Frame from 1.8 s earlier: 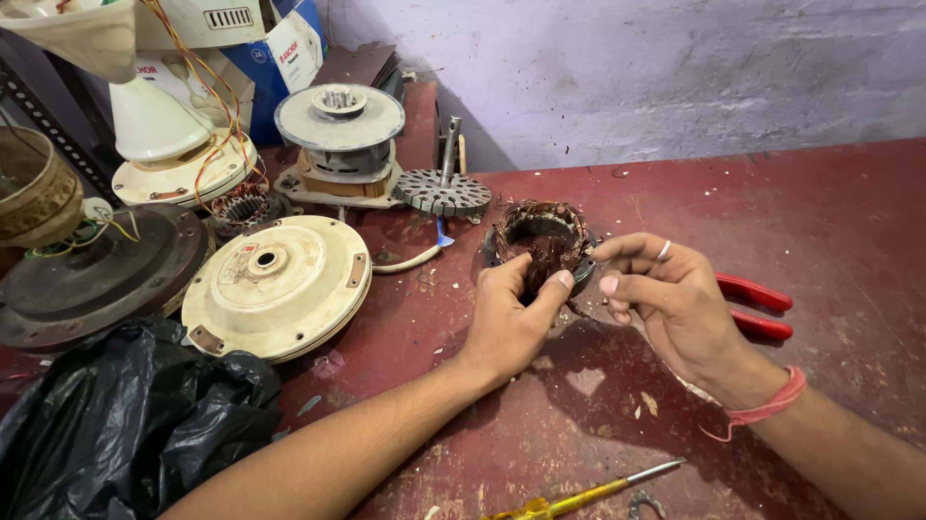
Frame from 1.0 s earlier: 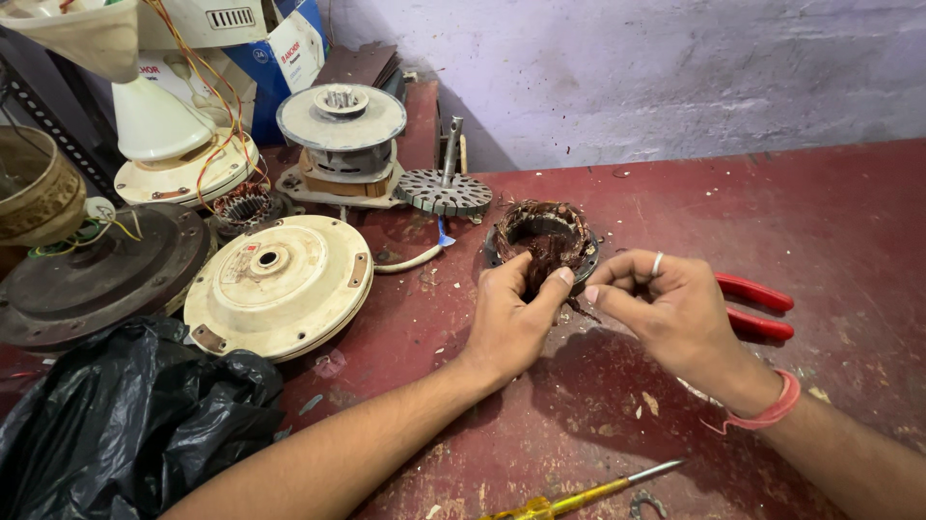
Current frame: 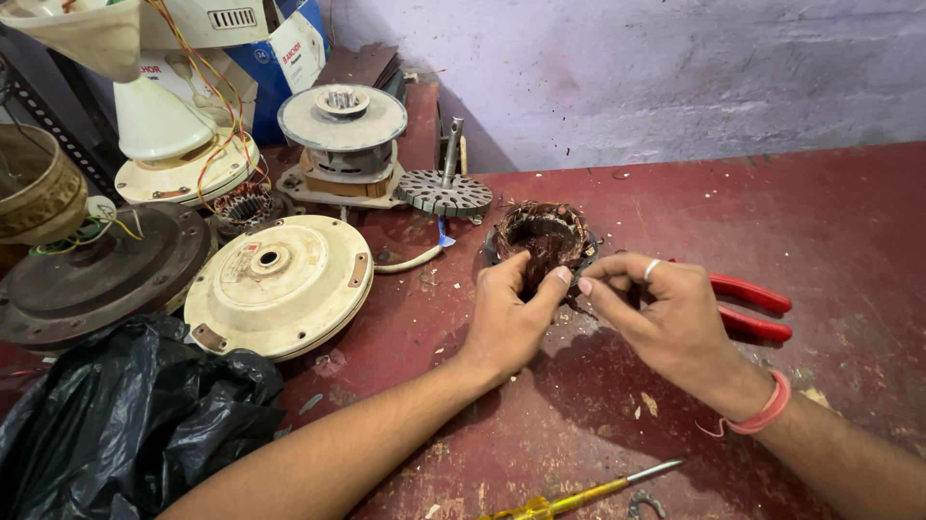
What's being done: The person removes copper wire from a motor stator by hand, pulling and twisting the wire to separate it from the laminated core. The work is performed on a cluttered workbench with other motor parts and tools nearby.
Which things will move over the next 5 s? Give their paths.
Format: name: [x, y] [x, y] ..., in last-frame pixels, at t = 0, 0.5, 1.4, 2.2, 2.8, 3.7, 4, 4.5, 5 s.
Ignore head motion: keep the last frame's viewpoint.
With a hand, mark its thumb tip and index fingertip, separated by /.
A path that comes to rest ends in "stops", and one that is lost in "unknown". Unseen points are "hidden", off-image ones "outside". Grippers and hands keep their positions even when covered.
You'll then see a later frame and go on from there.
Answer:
left hand: [563, 270]/[563, 283] [566, 268]/[565, 282] [568, 273]/[570, 271] [552, 263]/[557, 259] [556, 264]/[561, 254] [555, 271]/[559, 269] [557, 274]/[556, 275] [562, 272]/[563, 271] [571, 282]/[571, 276]
right hand: [590, 287]/[583, 277] [593, 290]/[585, 287] [590, 285]/[582, 284] [588, 289]/[585, 254] [591, 291]/[587, 244] [586, 293]/[583, 261] [581, 298]/[574, 260] [584, 295]/[575, 269] [591, 282]/[580, 264]

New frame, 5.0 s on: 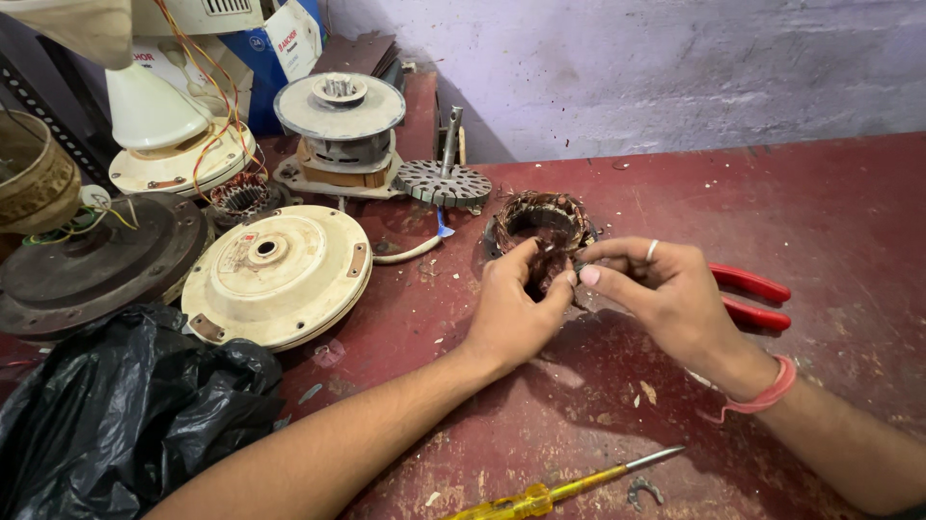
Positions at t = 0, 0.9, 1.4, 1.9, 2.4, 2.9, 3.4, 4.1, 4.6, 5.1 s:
left hand: [570, 273]/[570, 266] [569, 259]/[564, 269] [579, 272]/[573, 275] [569, 267]/[564, 272] [570, 273]/[567, 279] [586, 288]/[580, 292] [575, 278]/[573, 281] [575, 277]/[567, 289] [573, 276]/[570, 281] [569, 272]/[565, 280]
right hand: [590, 273]/[579, 255] [591, 276]/[585, 272] [600, 263]/[596, 270] [628, 249]/[623, 237] [593, 288]/[581, 269] [605, 273]/[606, 280] [599, 290]/[585, 276] [620, 274]/[606, 258] [595, 296]/[591, 277] [614, 278]/[605, 253]

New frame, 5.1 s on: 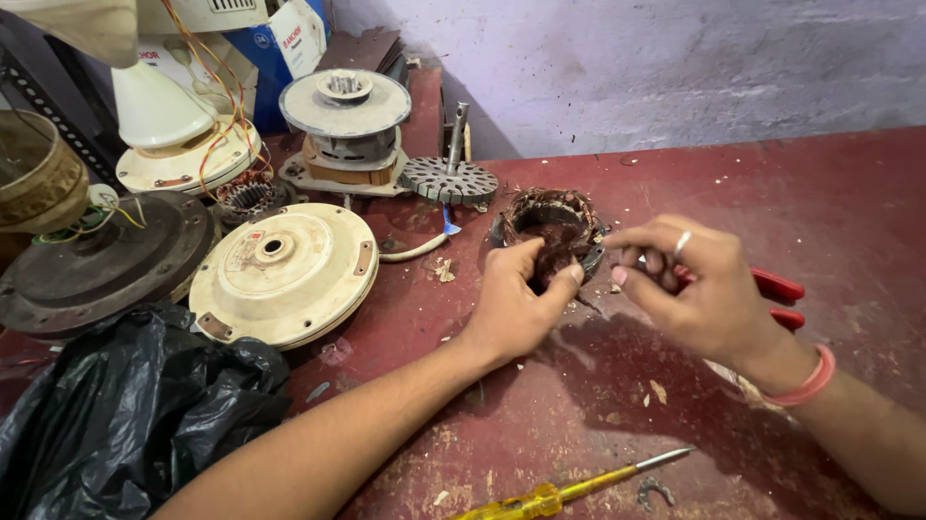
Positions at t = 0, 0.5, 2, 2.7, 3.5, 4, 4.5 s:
right hand: [622, 276]/[612, 251] [594, 290]/[599, 282] [621, 273]/[610, 248] [602, 287]/[596, 285] [607, 278]/[603, 291] [606, 282]/[597, 259] [601, 285]/[591, 280]

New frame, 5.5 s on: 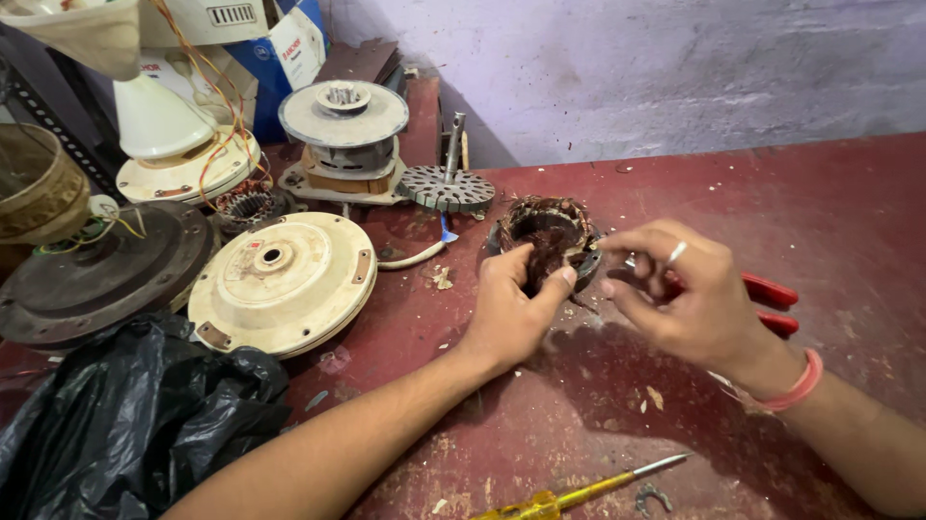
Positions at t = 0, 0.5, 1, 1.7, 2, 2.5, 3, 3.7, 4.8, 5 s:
bundle of dark copper wire strands: [550, 254] [553, 259] [568, 260] [533, 238] [534, 237] [558, 229] [563, 231] [569, 239] [558, 234] [562, 236]
left hand: [570, 271]/[565, 278] [568, 277]/[566, 288] [582, 283]/[582, 283] [554, 247]/[559, 257] [556, 245]/[552, 262] [568, 243]/[575, 254] [579, 244]/[584, 259] [584, 261]/[584, 274] [575, 247]/[575, 261] [577, 248]/[577, 263]
right hand: [612, 288]/[608, 252] [600, 284]/[609, 293] [615, 282]/[618, 291] [595, 283]/[569, 258] [610, 282]/[568, 254] [599, 262]/[590, 248] [597, 272]/[598, 255] [608, 256]/[600, 269] [592, 274]/[595, 249] [590, 277]/[596, 254]

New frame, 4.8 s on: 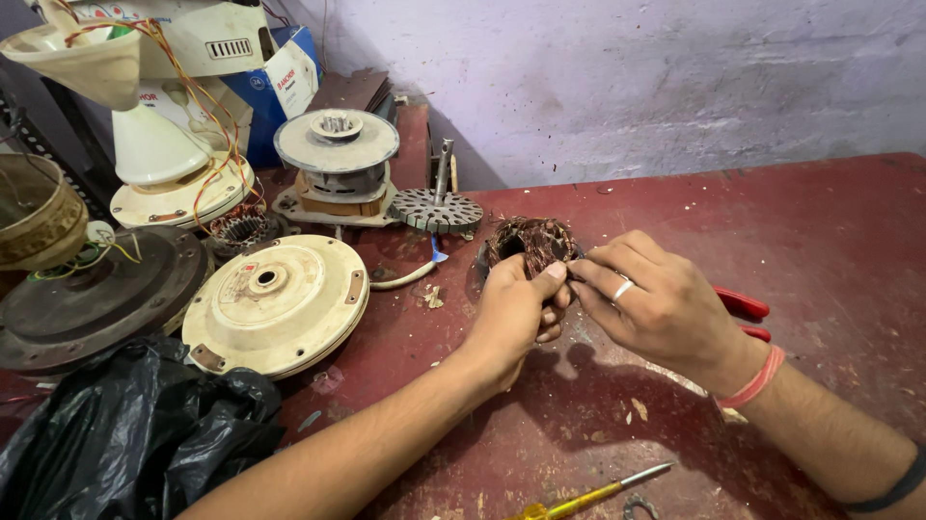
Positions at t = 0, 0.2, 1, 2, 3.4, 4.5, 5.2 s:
bundle of dark copper wire strands: [544, 253] [548, 254] [548, 253] [555, 285] [511, 247] [517, 252] [556, 274]
left hand: [561, 265]/[561, 279] [563, 266]/[563, 281] [560, 268]/[556, 288] [568, 306]/[561, 298] [532, 259]/[534, 260] [542, 258]/[542, 277] [573, 294]/[573, 299]
right hand: [578, 291]/[580, 266] [576, 294]/[581, 272] [581, 298]/[580, 275] [582, 300]/[573, 292] [584, 296]/[584, 286] [589, 294]/[560, 280] [587, 283]/[580, 288]

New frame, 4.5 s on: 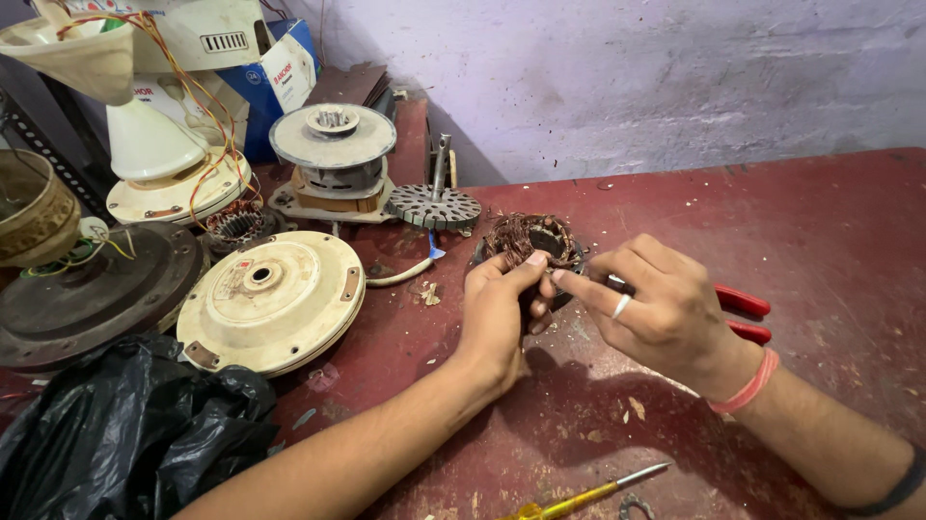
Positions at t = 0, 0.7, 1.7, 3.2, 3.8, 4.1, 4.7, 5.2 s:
bundle of dark copper wire strands: [515, 248] [555, 271] [548, 270] [547, 270] [547, 278] stops
left hand: [540, 254]/[540, 274] [571, 291]/[571, 296] [552, 282]/[562, 290] [560, 285]/[556, 290] [559, 289]/[558, 293] [564, 296]/[555, 304] [559, 291]/[557, 300] [563, 286]/[563, 300]
right hand: [588, 291]/[558, 277] [586, 280]/[579, 285] [574, 313]/[571, 321] [592, 280]/[587, 274] [584, 291]/[575, 285] [579, 292]/[574, 290] [583, 289]/[574, 285] [583, 289]/[578, 263]

